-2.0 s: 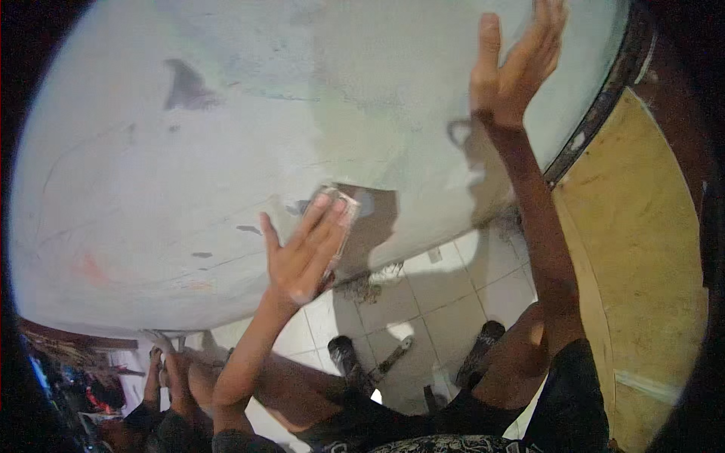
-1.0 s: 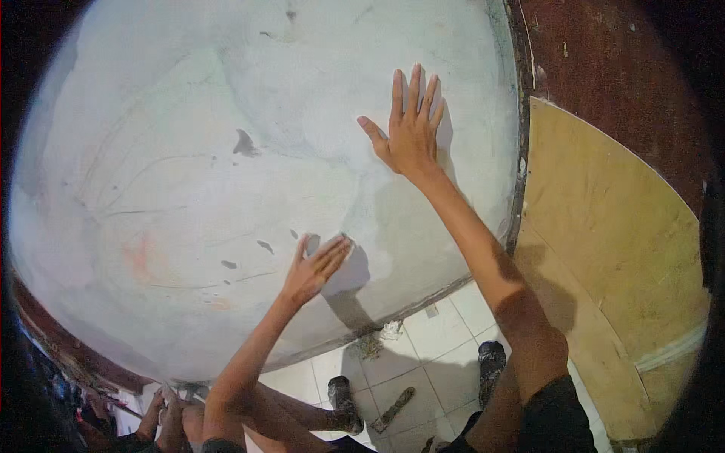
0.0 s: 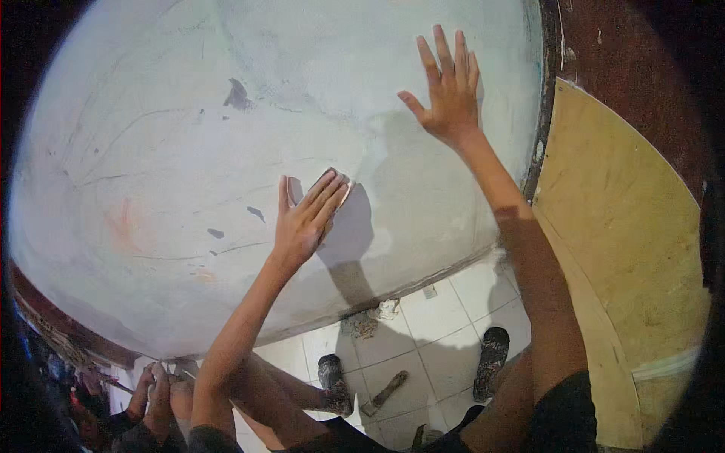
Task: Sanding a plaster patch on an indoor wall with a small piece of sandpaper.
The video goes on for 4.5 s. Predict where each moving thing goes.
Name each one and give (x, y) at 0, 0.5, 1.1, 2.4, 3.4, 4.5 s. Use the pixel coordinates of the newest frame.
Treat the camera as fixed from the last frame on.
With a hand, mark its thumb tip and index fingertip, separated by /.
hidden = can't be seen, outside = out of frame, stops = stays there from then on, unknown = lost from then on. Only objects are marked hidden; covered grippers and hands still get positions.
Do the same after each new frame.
small folded piece of sandpaper: (333, 188) (331, 194) (347, 205) (351, 219) (341, 213) (327, 213)
left hand: (329, 211)/(345, 185) (326, 221)/(341, 191) (338, 227)/(354, 202) (337, 234)/(358, 210) (333, 233)/(351, 211) (327, 238)/(343, 213)
right hand: (396, 93)/(415, 40) (401, 79)/(416, 25) unknown

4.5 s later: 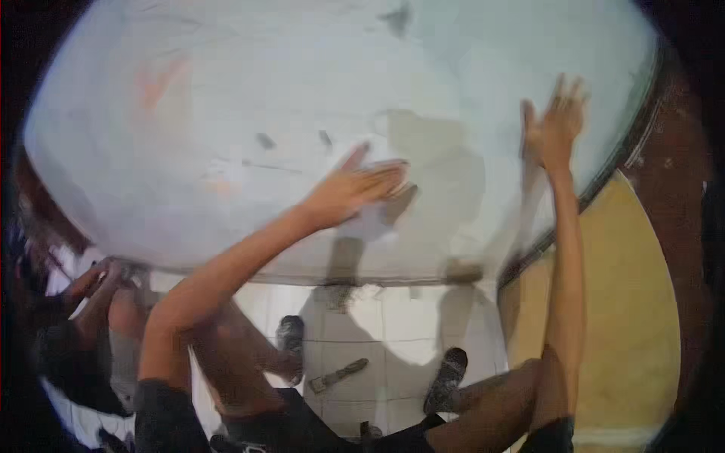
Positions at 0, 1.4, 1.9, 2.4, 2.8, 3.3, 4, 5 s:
small folded piece of sandpaper: (391, 177) (405, 167) (407, 172) (419, 178) (406, 194) (396, 194) (395, 177) (408, 179)
left hand: (378, 200)/(408, 185) (412, 192)/(423, 177) (414, 195)/(421, 184) (405, 203)/(425, 187) (381, 206)/(410, 196) (372, 205)/(405, 194) (363, 193)/(399, 181) (405, 202)/(412, 192)

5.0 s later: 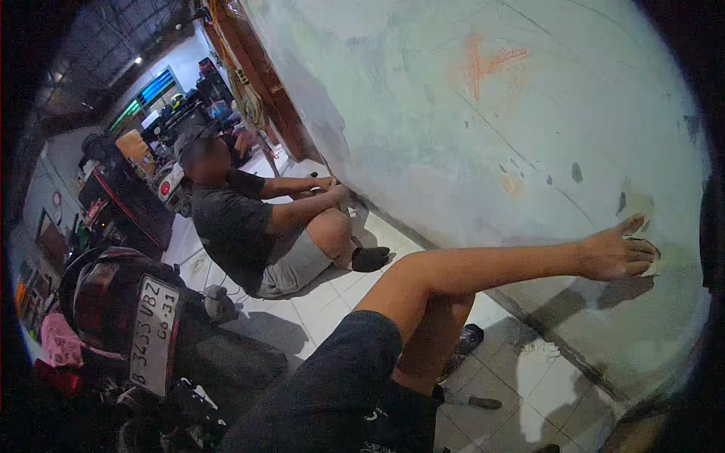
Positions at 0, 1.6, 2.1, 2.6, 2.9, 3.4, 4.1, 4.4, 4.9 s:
small folded piece of sandpaper: (643, 256) (630, 272) (636, 275) (645, 250) (630, 276) (638, 259) (627, 278) (630, 258) (633, 252)
left hand: (633, 277)/(641, 271) (624, 291)/(629, 287) (630, 295)/(632, 290) (617, 258)/(636, 253) (607, 274)/(630, 277) (616, 259)/(638, 263) (607, 268)/(630, 273) (607, 257)/(631, 260) (609, 261)/(633, 257)

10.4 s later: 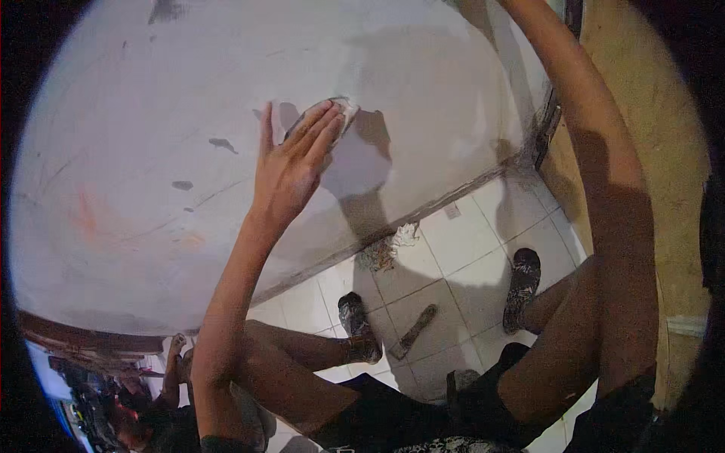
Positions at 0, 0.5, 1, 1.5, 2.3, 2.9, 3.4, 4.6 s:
small folded piece of sandpaper: (333, 118) (320, 97) (291, 98) (299, 116) (336, 158) (332, 178) (338, 175) (347, 154)
left hand: (315, 148)/(334, 113) (318, 133)/(333, 97) (290, 132)/(305, 95) (288, 151)/(310, 116) (316, 180)/(332, 152) (310, 199)/(334, 176) (319, 194)/(335, 171) (346, 178)/(349, 156)

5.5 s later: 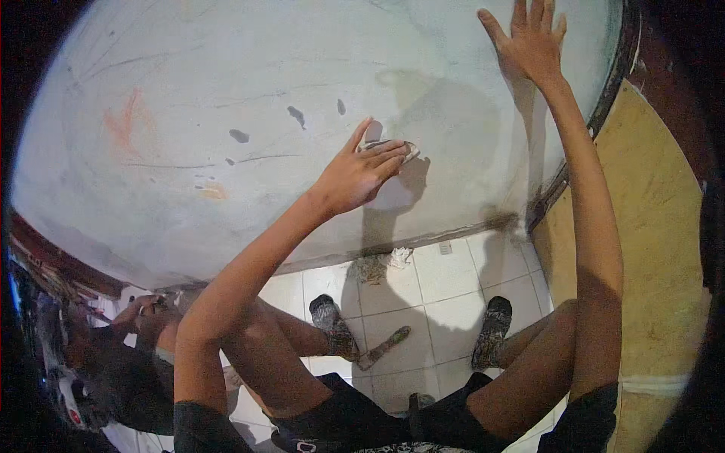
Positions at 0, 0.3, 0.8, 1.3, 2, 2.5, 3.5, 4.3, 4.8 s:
small folded piece of sandpaper: (395, 152) (397, 140) (435, 102) (380, 115) (394, 118) (396, 127) (398, 123) (393, 106) (412, 120)
left hand: (389, 170)/(405, 154) (390, 158)/(412, 142) (435, 120)/(448, 106) (367, 140)/(388, 118) (379, 139)/(398, 113) (381, 152)/(405, 129) (381, 145)/(409, 125) (378, 132)/(402, 108) (399, 139)/(422, 126)

